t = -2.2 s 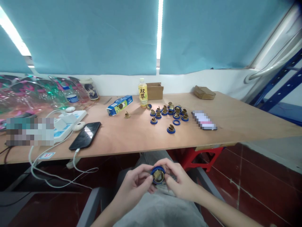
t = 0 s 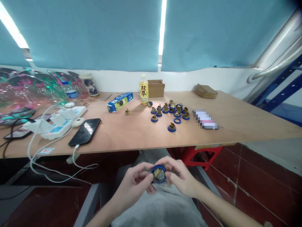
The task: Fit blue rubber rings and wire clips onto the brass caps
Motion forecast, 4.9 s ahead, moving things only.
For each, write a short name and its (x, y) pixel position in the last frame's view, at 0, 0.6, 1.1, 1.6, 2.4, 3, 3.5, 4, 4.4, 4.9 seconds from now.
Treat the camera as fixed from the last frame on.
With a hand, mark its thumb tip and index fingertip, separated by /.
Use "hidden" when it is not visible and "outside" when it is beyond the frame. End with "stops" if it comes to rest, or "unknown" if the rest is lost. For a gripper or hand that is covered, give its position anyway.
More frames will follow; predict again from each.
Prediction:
left hand: (157, 174)/(158, 171) (157, 174)/(159, 169) (158, 174)/(159, 178) (158, 173)/(157, 179) (159, 175)/(157, 174) (155, 171)/(155, 171) (156, 172)/(154, 173) (159, 176)/(157, 169) (159, 176)/(160, 180) (158, 174)/(161, 181)
right hand: (166, 174)/(156, 169) (165, 168)/(158, 167) (163, 170)/(157, 173) (162, 170)/(158, 169) (163, 167)/(158, 167) (162, 165)/(158, 157) (162, 164)/(159, 160) (163, 165)/(159, 159) (163, 163)/(159, 160) (164, 170)/(157, 162)

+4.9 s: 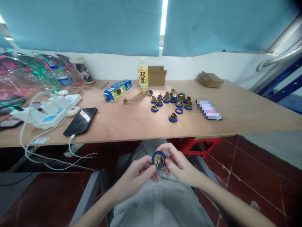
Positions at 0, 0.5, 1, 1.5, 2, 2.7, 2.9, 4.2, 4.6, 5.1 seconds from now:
left hand: (158, 165)/(161, 171) (157, 164)/(160, 170) (154, 159)/(159, 157) (154, 159)/(157, 158) (154, 158)/(157, 161) (154, 158)/(158, 160) (154, 158)/(157, 161) (153, 156)/(154, 168) stops

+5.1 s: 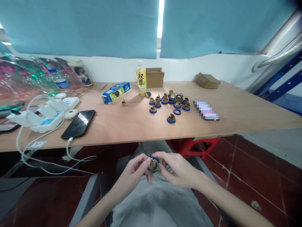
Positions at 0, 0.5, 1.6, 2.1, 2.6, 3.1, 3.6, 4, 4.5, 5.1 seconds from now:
brass cap with blue ring and wire clip: (153, 164) (156, 165) (154, 162) (155, 162) (155, 164) (155, 165) (156, 165) (156, 165) (164, 175) (154, 163)
left hand: (152, 158)/(152, 169) (154, 161)/(154, 171) (151, 158)/(153, 168) (152, 159)/(156, 167) (152, 161)/(157, 170) (153, 161)/(158, 170) (154, 162)/(157, 171) (153, 161)/(157, 170) (162, 172)/(161, 182) (152, 161)/(155, 169)
right hand: (161, 166)/(152, 159) (164, 158)/(157, 151) (162, 161)/(156, 154) (161, 162)/(156, 155) (161, 161)/(156, 155) (161, 161)/(156, 157) (161, 161)/(156, 158) (161, 161)/(156, 160) (160, 158)/(159, 162) (159, 153)/(159, 163)

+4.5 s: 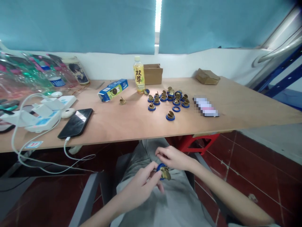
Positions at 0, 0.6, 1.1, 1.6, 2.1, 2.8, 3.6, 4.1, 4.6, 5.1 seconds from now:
brass cap with blue ring and wire clip: (163, 172) (153, 161) (151, 155) (151, 145) (153, 122) (154, 119) stops
brass cap: (123, 102) (123, 102) (123, 102) (123, 102) (123, 102) (123, 102) (140, 95) (139, 93) (137, 95) (137, 95)
brass cap with blue ring and wire clip: (176, 102) (176, 102) (176, 102) (176, 102) (176, 102) (176, 102) (176, 102) (163, 109) (163, 112) (163, 112)
brass cap with blue ring and wire clip: (185, 104) (185, 104) (185, 104) (185, 104) (185, 104) (185, 104) (185, 104) (178, 105) stops
brass cap with blue ring and wire clip: hidden hidden hidden hidden hidden hidden (180, 97) (171, 100) (172, 103) (172, 103)
brass cap with blue ring and wire clip: hidden hidden hidden hidden hidden hidden (173, 95) (163, 99) (163, 103) (163, 103)
brass cap with blue ring and wire clip: hidden hidden hidden hidden hidden hidden (174, 94) (164, 98) (165, 101) (165, 101)
brass cap with blue ring and wire clip: hidden hidden hidden hidden hidden hidden (167, 94) (157, 97) stops
left hand: (161, 170)/(160, 179) (151, 159)/(154, 167) (150, 156)/(152, 163) (150, 154)/(154, 155) (151, 126)/(153, 133) (130, 102)/(122, 97) (136, 93)/(139, 95) (137, 93)/(140, 95) (134, 92)/(137, 96) (140, 94)/(141, 99)
right hand: (159, 155)/(158, 159) (157, 150)/(158, 161) (154, 163)/(152, 153) (152, 148)/(153, 144) (157, 121)/(156, 124) (171, 98)/(170, 100) (177, 82)/(167, 90) (167, 87)/(159, 94) (166, 92)/(165, 98) (169, 89)/(171, 94)

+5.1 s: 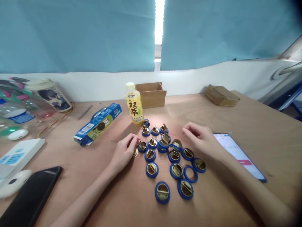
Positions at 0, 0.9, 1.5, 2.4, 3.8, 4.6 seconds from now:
brass cap: (135, 152) (134, 158) hidden hidden (148, 155) (151, 158)
blue rubber ring: (191, 174) (173, 156) (133, 157) (131, 153) (149, 151) (151, 154)
left hand: (138, 137)/(140, 143) (132, 136)/(136, 140) (124, 136)/(129, 138) (130, 137)/(134, 140) (145, 148)/(151, 146) (148, 152)/(153, 150)
right hand: (183, 133)/(186, 140) (176, 166)/(171, 152) (134, 162)/(135, 156) (132, 160)/(134, 156) (156, 150)/(154, 156) (157, 153)/(158, 161)

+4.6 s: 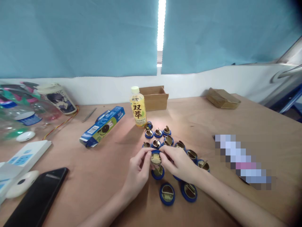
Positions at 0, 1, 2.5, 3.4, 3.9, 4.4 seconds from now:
brass cap: (156, 158) (155, 159) (155, 164) stops
blue rubber ring: (156, 155) (155, 156) (155, 161) stops
left hand: (152, 152)/(157, 152) (152, 151)/(155, 154) (151, 163)/(153, 156) stops
right hand: (161, 154)/(163, 162) (161, 156)/(159, 161) (160, 159)/(157, 163) stops

